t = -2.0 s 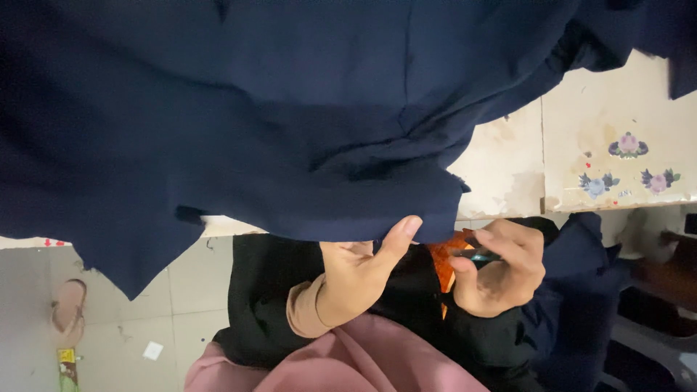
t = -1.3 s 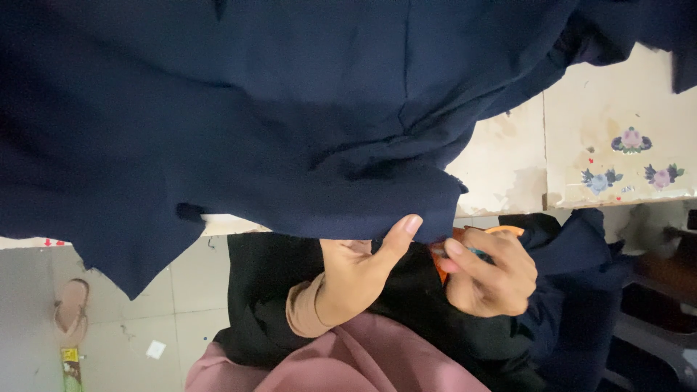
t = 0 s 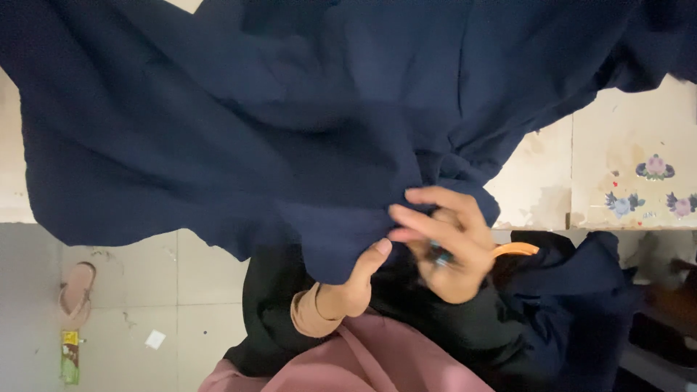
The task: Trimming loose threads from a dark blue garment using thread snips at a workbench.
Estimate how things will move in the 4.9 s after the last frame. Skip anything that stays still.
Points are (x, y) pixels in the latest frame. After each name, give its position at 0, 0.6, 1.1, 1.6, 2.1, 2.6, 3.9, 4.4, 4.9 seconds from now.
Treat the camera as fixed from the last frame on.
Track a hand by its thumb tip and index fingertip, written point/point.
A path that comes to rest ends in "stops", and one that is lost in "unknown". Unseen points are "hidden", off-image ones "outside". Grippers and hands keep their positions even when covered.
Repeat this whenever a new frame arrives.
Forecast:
dark blue garment: (321, 114) (326, 116) (329, 119) (339, 115) (343, 124) (345, 124) (359, 135) stops
thread snips with teal accents: (439, 257) (454, 203) (450, 217) (530, 180) (454, 260) (428, 305) (472, 265) (493, 294) (445, 308)
left hand: (396, 242)/(387, 226) (351, 233)/(349, 225) (369, 277)/(365, 250) (328, 256)/(311, 244) (363, 246)/(351, 220) (405, 234)/(393, 209) (425, 249)/(405, 226) (415, 253)/(395, 229) (410, 243)/(398, 229)
right hand: (400, 223)/(392, 220) (426, 181)/(426, 182) (408, 200)/(415, 190) (506, 149)/(513, 140) (417, 224)/(412, 213) (404, 263)/(402, 255) (446, 264)/(465, 259) (466, 283)/(488, 270) (422, 296)/(429, 271)

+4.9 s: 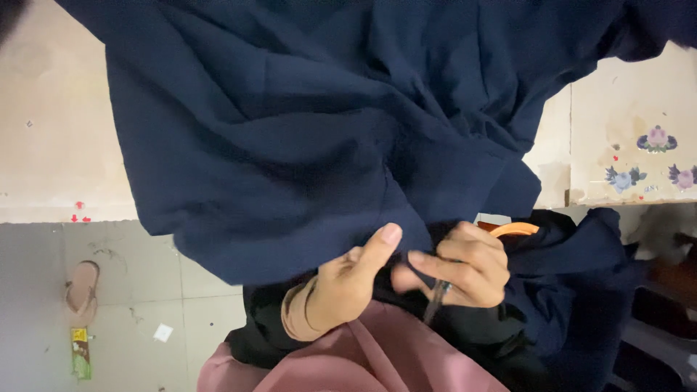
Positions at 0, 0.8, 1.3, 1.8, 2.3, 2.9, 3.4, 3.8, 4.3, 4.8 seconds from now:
dark blue garment: (338, 120) (336, 114) (353, 102) (350, 103) (355, 110) (345, 112) (346, 113) stops
thread snips with teal accents: (439, 294) (478, 265) (502, 235) (517, 261) (470, 256) (451, 244) (434, 241) (440, 241) stops
left hand: (400, 230)/(389, 215) (390, 266)/(399, 254) (387, 238)/(391, 225) (391, 216)/(387, 231) (409, 237)/(373, 263) (392, 230)/(372, 241) (395, 232)/(392, 225) (395, 235)/(389, 232) (394, 237)/(370, 247) (397, 238)/(385, 244)
right hand: (415, 283)/(421, 257) (430, 238)/(435, 230) (447, 238)/(461, 223) (472, 222)/(490, 223) (435, 227)/(423, 230) (436, 251)/(455, 221) (432, 245)/(434, 226) (428, 243)/(435, 223) (435, 249)/(434, 227) (435, 247)/(437, 231)

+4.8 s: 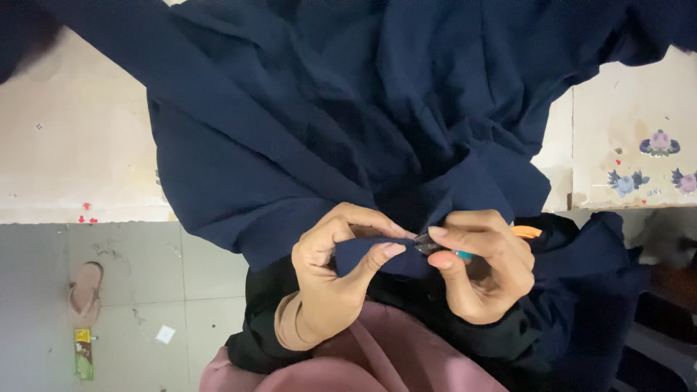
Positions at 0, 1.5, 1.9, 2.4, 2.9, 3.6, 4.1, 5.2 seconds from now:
dark blue garment: (354, 120) (355, 113) (354, 118) (354, 118) (339, 106) (328, 109) (338, 109) (335, 94)
thread snips with teal accents: (444, 249) (473, 261) (437, 249) (445, 255) (454, 232) (503, 147) (493, 152) (589, 74)
left hand: (399, 242)/(387, 249) (400, 241)/(389, 263) (397, 241)/(385, 266) (399, 243)/(383, 270) (284, 173)/(267, 181) (275, 188)/(256, 183) (289, 184)/(290, 188) (406, 165)/(389, 164)
right hand: (436, 252)/(438, 235) (436, 239)/(425, 249) (422, 260)/(446, 234) (438, 261)/(461, 247) (437, 216)/(448, 199) (460, 154)/(473, 144) (455, 154)/(466, 145) (546, 56)/(560, 62)

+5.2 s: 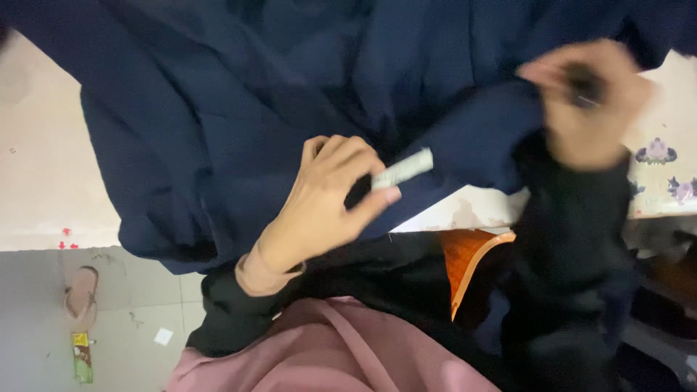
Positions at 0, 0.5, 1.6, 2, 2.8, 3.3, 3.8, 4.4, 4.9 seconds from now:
dark blue garment: (321, 109) (310, 110) (310, 119) (310, 124) (311, 116) (333, 110) (331, 104) (322, 115) (320, 124)
thread snips with teal accents: (584, 87) (464, 179) (468, 187) (466, 186) (538, 199) (592, 234) (554, 255) (511, 275) (482, 296)
left hand: (394, 187)/(377, 185) (341, 157)/(345, 142) (369, 194)/(376, 190) (347, 237)/(357, 247) (282, 176)/(293, 179) (278, 171)/(285, 170) (393, 244)/(363, 148) (473, 249)/(469, 237) (422, 223)/(407, 241)
right hand: (540, 67)/(554, 73) (440, 154)/(428, 140) (439, 154)/(438, 156) (444, 153)/(442, 155) (510, 172)/(522, 143) (543, 225)/(547, 179) (496, 259)/(502, 236) (468, 265)/(493, 253) (464, 248)/(442, 241)

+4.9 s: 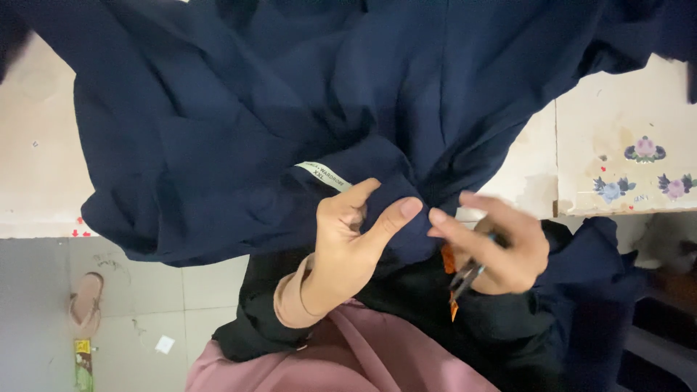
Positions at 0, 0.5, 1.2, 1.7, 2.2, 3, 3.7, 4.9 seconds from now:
thread snips with teal accents: (468, 273) (518, 309) (453, 244) (505, 270) (502, 263) (469, 241) (438, 286) (463, 259)
left hand: (411, 204)/(397, 223) (436, 234)/(406, 249) (428, 228)/(409, 234) (379, 188)/(394, 201) (361, 192)/(382, 194) (361, 186)/(380, 207) (368, 184)/(368, 207) (388, 180)/(380, 203)
right hand: (450, 229)/(430, 223) (486, 324)/(459, 287) (445, 251)/(455, 240) (466, 262)/(462, 260) (461, 243)/(461, 250) (459, 246)/(467, 234) (444, 241)/(417, 259) (438, 260)/(443, 249)

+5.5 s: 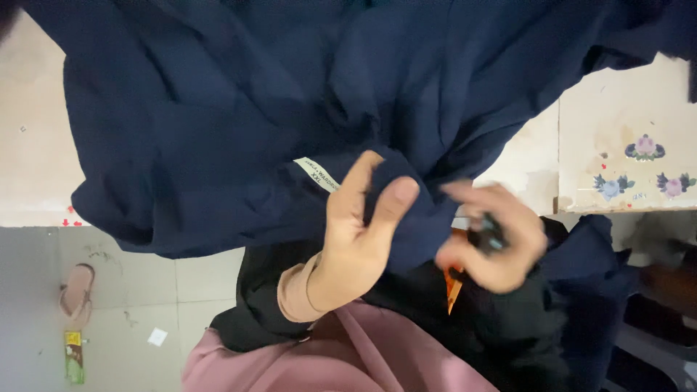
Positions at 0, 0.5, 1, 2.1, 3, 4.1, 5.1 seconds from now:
dark blue garment: (310, 109) (345, 69) (328, 38) (335, 30) (303, 20) (330, 111) (324, 116)
thread snips with teal accents: (489, 234) (602, 121) outside hidden (494, 110) (450, 253) (374, 232)
left hand: (409, 189)/(399, 193) (118, 114)/(73, 3) (7, 43)/outside outside (306, 112)/(311, 100) (370, 223)/(383, 219) (364, 241)/(357, 247)
right hand: (450, 260)/(483, 191) outside outside unknown

